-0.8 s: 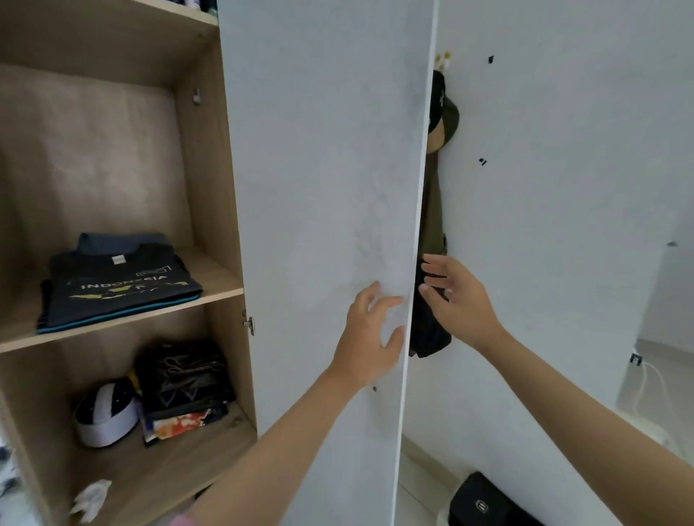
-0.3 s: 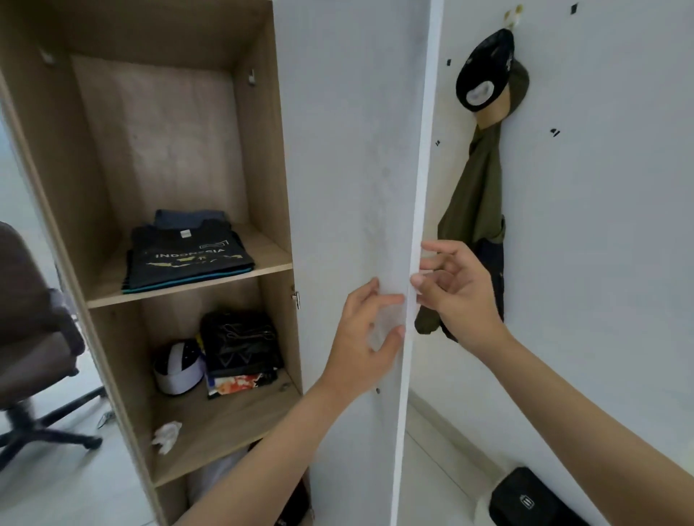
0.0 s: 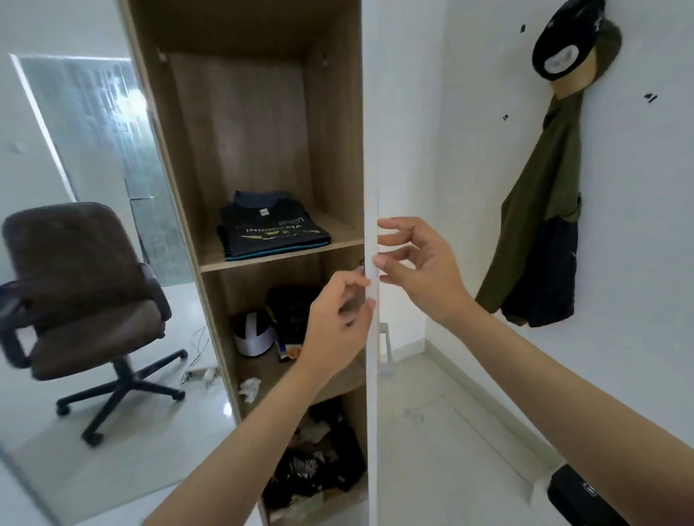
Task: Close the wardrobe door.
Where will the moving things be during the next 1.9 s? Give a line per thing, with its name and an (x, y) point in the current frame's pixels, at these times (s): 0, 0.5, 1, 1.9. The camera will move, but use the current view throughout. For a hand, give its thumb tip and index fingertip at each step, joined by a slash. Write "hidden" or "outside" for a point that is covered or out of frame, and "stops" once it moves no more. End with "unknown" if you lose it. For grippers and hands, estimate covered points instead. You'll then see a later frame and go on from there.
white wardrobe door: (372, 249) (281, 240) (276, 206) (275, 208)
left hand: (375, 301)/(372, 283) (238, 283)/(235, 255) (196, 254)/(181, 219) (203, 261)/(182, 216)
right hand: (373, 253)/(377, 224) (246, 238)/(238, 209) (202, 225)/(205, 191) (203, 216)/(206, 190)

